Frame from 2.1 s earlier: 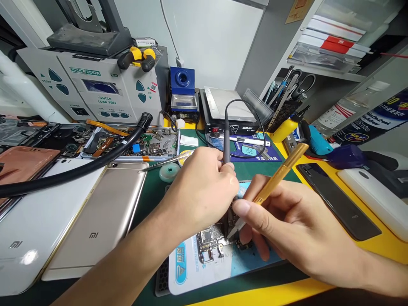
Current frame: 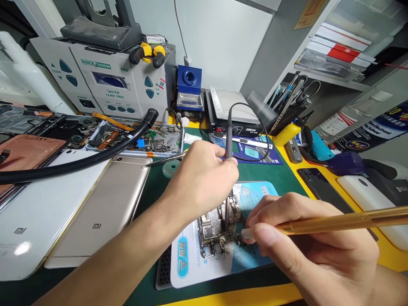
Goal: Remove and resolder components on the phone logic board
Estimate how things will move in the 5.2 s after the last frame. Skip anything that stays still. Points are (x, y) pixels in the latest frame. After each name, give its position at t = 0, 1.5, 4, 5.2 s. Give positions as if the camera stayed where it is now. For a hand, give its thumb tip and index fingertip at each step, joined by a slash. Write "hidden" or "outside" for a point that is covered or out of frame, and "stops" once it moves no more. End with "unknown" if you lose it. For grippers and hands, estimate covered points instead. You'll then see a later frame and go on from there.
gold-handled craft knife: (325, 224) (293, 180) (282, 196) (280, 184)
right hand: (250, 231)/(254, 239) (255, 183)/(269, 204) (240, 214)/(248, 234) (240, 196)/(258, 209)

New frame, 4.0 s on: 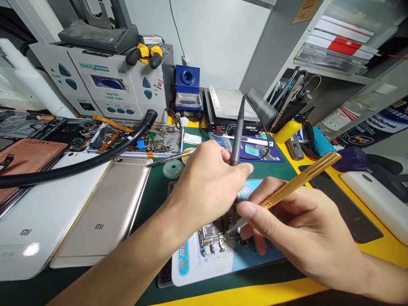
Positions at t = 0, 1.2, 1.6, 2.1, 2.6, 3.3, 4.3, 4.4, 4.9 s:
gray soldering iron: hidden (233, 155) (236, 148) (233, 157) (208, 87) (193, 22) (194, 61) (195, 67) (197, 87)
gold-handled craft knife: (282, 193) (278, 182) (282, 175) (285, 169) (302, 158) (281, 160) (311, 141) (319, 138) (328, 137)
right hand: (239, 213)/(248, 232) (239, 194)/(258, 207) (251, 179)/(269, 196) (262, 167)/(273, 186) (309, 149)/(315, 180) (306, 150)/(311, 186) (340, 123)/(319, 146) (339, 119)/(319, 139) (334, 123)/(331, 150)

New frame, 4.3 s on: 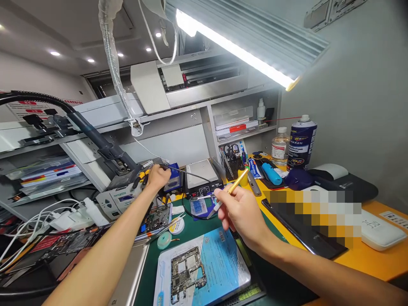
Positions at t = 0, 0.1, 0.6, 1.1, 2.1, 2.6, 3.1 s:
gray soldering iron: (167, 167) (168, 168) (173, 174) stops
gold-handled craft knife: (231, 190) (236, 185) (238, 184) (230, 203) (221, 214) stops
phone logic board: (187, 274) (187, 274) (187, 274) (186, 271) (146, 302) outside hidden
right hand: (214, 187)/(213, 200) (218, 183)/(217, 194) (218, 185)/(223, 198) (231, 215)/(234, 211) (216, 190)/(215, 184) unknown

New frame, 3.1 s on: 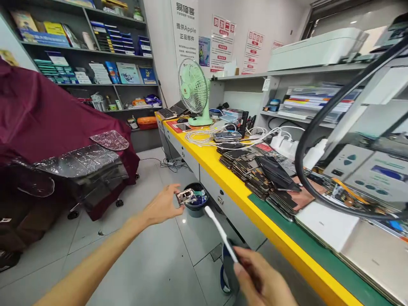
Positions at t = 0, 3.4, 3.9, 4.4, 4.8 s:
phone logic board: (186, 196) (179, 186) (216, 205) outside hidden
white toothbrush: hidden (196, 194) (264, 236) hidden hidden
left hand: (183, 202)/(183, 191) (178, 187)/(176, 184) unknown

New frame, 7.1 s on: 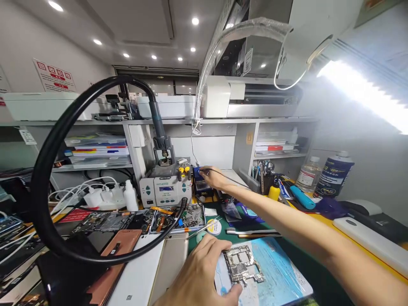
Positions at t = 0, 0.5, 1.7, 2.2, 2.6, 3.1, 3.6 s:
gray soldering iron: (205, 171) (254, 177) (283, 216) (293, 227) stops
left hand: (230, 290)/(233, 251) (231, 282)/(232, 250) (228, 282)/(230, 248) (232, 266)/(231, 246) (229, 271)/(230, 250) (229, 273)/(229, 249) (231, 269)/(231, 249)
right hand: (198, 172)/(196, 169) (259, 171)/(252, 173) (261, 231)/(261, 231) (260, 234)/(263, 238) stops

